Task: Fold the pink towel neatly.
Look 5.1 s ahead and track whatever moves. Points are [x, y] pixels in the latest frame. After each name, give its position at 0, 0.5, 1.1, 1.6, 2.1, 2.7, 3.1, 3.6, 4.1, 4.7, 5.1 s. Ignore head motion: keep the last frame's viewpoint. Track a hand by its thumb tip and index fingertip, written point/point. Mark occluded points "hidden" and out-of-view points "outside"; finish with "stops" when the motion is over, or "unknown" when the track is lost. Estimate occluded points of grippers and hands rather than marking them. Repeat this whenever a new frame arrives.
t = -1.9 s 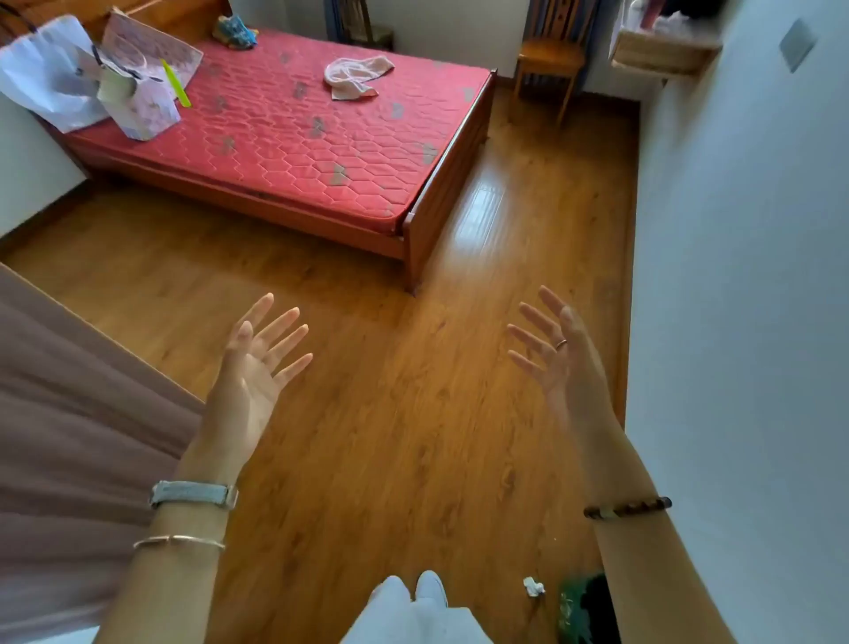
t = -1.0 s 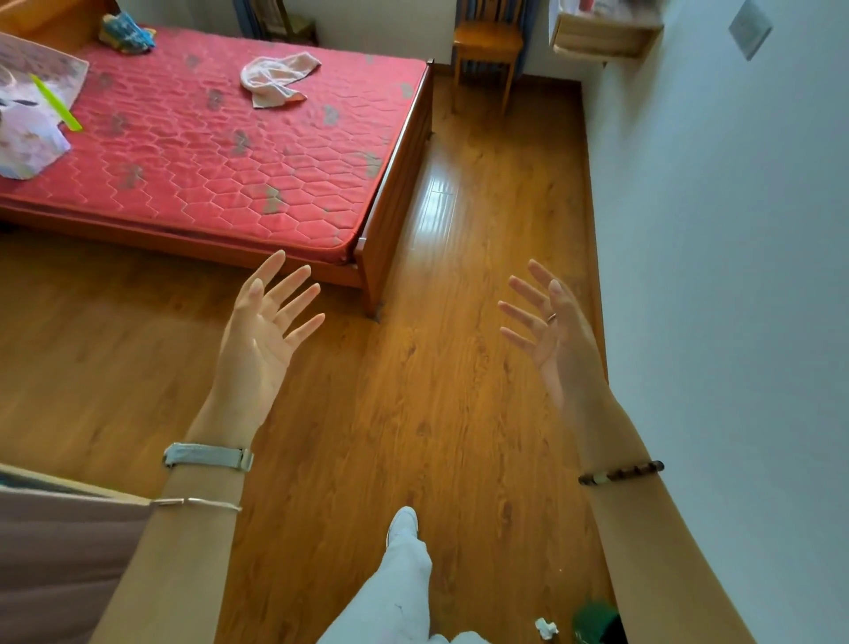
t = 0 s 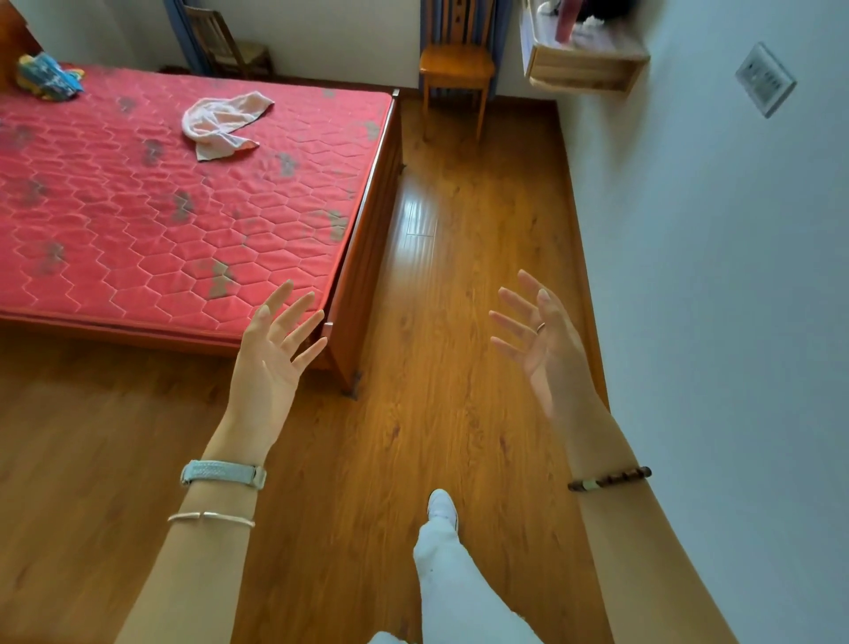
left hand: [268, 306]/[294, 280] [317, 183]/[333, 171] [355, 44]/[356, 60] outside/[371, 13] outside outside outside outside outside outside outside
right hand: [531, 290]/[515, 273] [551, 154]/[533, 147] [514, 53]/[504, 53] [504, 8]/[497, 11] outside outside outside outside outside outside outside

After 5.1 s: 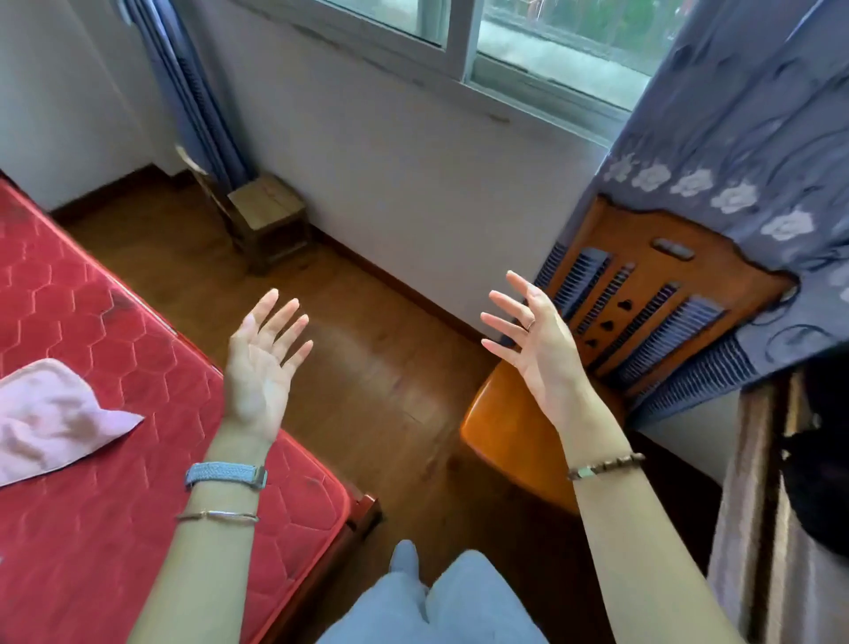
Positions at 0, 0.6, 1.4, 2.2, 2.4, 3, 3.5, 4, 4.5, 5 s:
pink towel: [50, 422] [50, 422] [50, 422] [50, 422] [50, 422] [50, 422] [50, 422] [50, 422] [1, 438] [34, 427]
left hand: [252, 316]/[277, 291] [155, 254]/[170, 235] [101, 179]/[101, 169] unknown
right hand: [524, 285]/[505, 271] [377, 166]/[364, 165] [256, 79]/[242, 89] outside outside outside outside [4, 344]/[0, 349] [3, 353]/[2, 350] [49, 344]/[47, 346]

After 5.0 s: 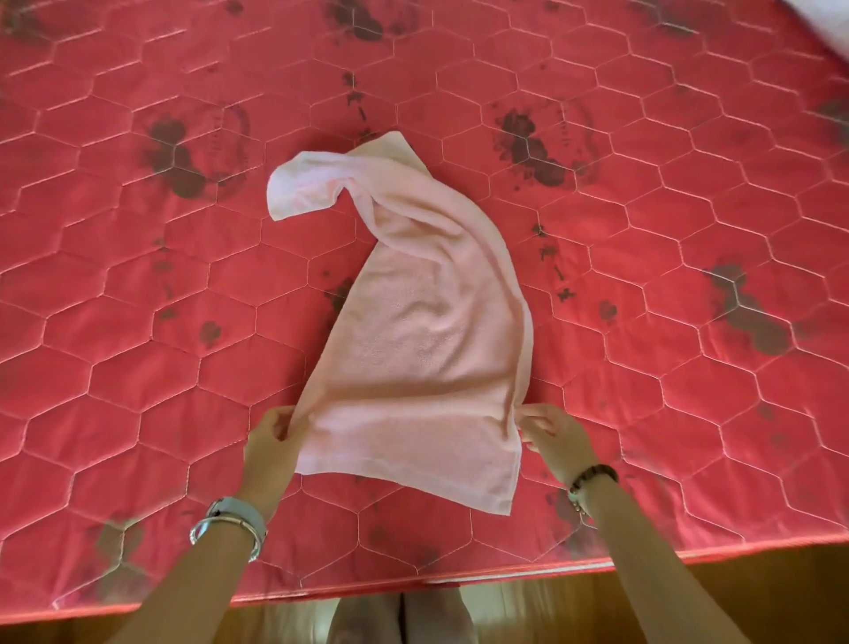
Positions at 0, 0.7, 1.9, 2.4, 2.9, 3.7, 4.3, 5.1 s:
pink towel: [424, 325] [432, 312] [423, 322] [418, 321] [419, 315] [403, 6] [388, 256] [388, 305]
left hand: [311, 413]/[305, 408] [316, 401]/[322, 385] [325, 263]/[329, 267] [331, 271]/[331, 280] [294, 273]/[302, 284] outside [252, 316]/[252, 317] [270, 387]/[262, 368]
right hand: [515, 420]/[515, 414] [521, 416]/[506, 410] [532, 281]/[525, 284] [503, 278]/[512, 292] [535, 268]/[532, 286] outside [523, 291]/[521, 308] [499, 377]/[503, 368]

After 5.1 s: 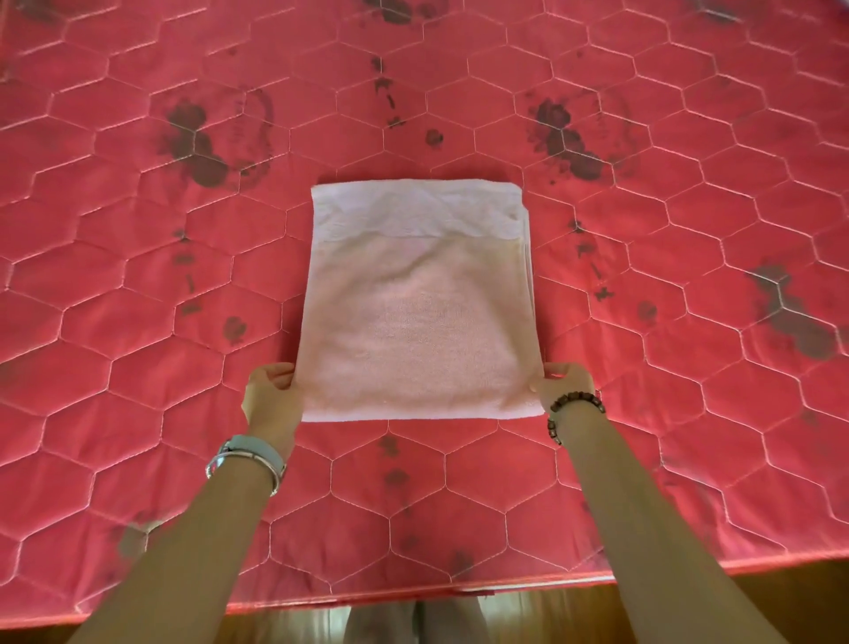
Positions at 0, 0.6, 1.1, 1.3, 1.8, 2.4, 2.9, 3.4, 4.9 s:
pink towel: [418, 303] [421, 361] stops
left hand: [297, 387]/[288, 368] [315, 388]/[298, 371] [317, 269]/[308, 261] [313, 252]/[307, 241] [409, 284]/[409, 251] [376, 261]/[357, 228] [413, 318]/[406, 277] [355, 352]/[342, 307] [330, 483]/[330, 423]
right hand: [536, 380]/[538, 370] [528, 398]/[544, 381] [520, 269]/[525, 259] [526, 255]/[527, 242] [432, 279]/[428, 248] [477, 271]/[501, 237] [428, 318]/[444, 283] [491, 345]/[522, 309] [517, 483]/[519, 425]

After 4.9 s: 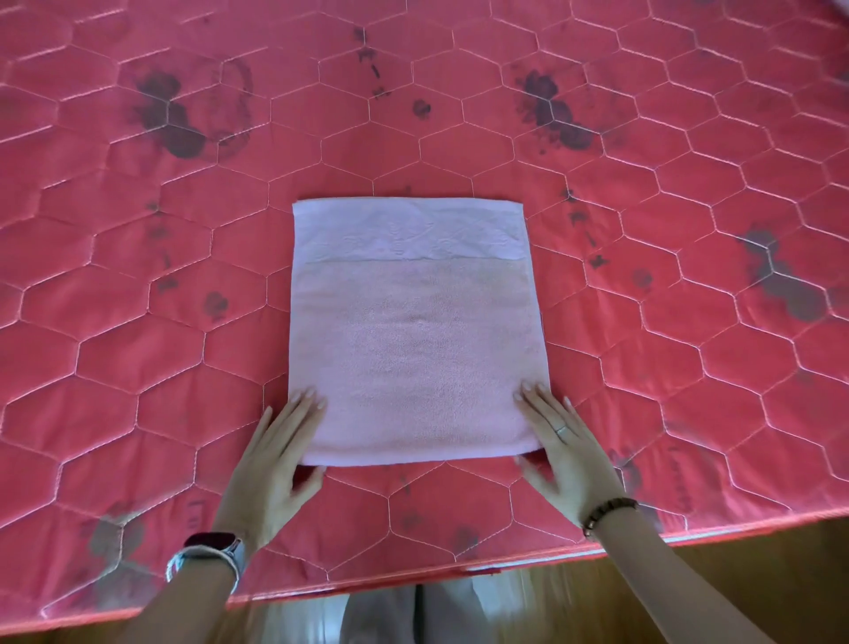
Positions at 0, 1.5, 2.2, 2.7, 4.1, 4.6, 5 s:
pink towel: [415, 329] [418, 304] [414, 293] [413, 288] [406, 290] [412, 310] [409, 325]
left hand: [325, 463]/[322, 400] [286, 289]/[290, 302] [292, 250]/[279, 260] [415, 281]/[409, 243] [294, 324]/[271, 343] [371, 322]/[362, 322] [358, 292]/[354, 299]
right hand: [521, 455]/[521, 394] [563, 278]/[566, 284] [527, 232]/[533, 237] [422, 277]/[424, 242] [478, 233]/[479, 227] [500, 291]/[506, 287] [463, 381]/[475, 388]

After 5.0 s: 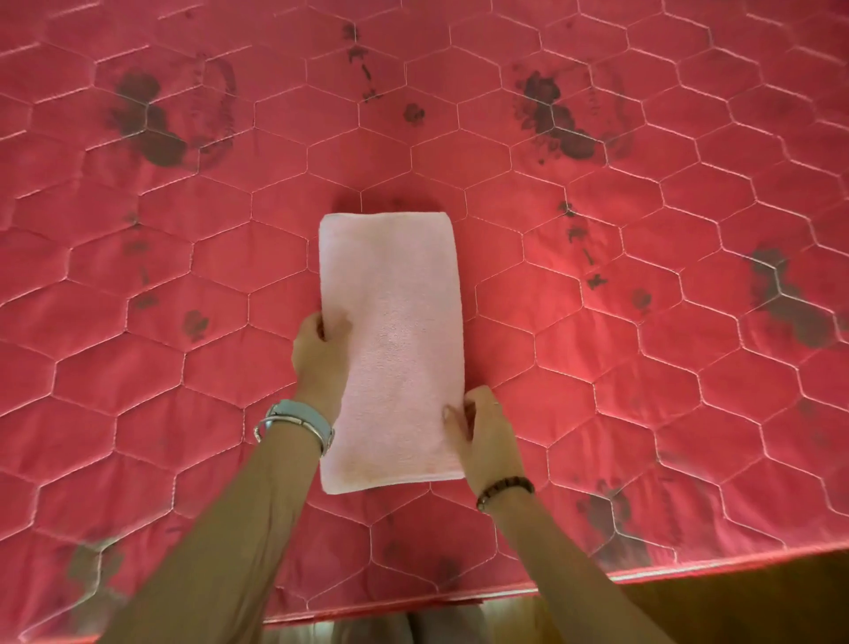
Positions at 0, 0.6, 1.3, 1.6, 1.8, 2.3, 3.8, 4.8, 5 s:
pink towel: [394, 348] [377, 363] [376, 360] [375, 359] [375, 351] [381, 336] [383, 329] [387, 377] [385, 377]
left hand: [341, 314]/[338, 318] [310, 431]/[309, 428] [289, 502]/[313, 455] [325, 513]/[322, 446] [327, 468]/[322, 441] [334, 385]/[325, 369] [287, 413]/[336, 365] [328, 396]/[342, 371] [339, 413]/[347, 374]
right hand: [449, 408]/[461, 415] [445, 445]/[451, 425] [450, 507]/[417, 463] [420, 480]/[420, 455] [428, 454]/[432, 435] [435, 395]/[445, 419] [433, 426]/[414, 377] [444, 379]/[445, 363] [435, 398]/[426, 377]

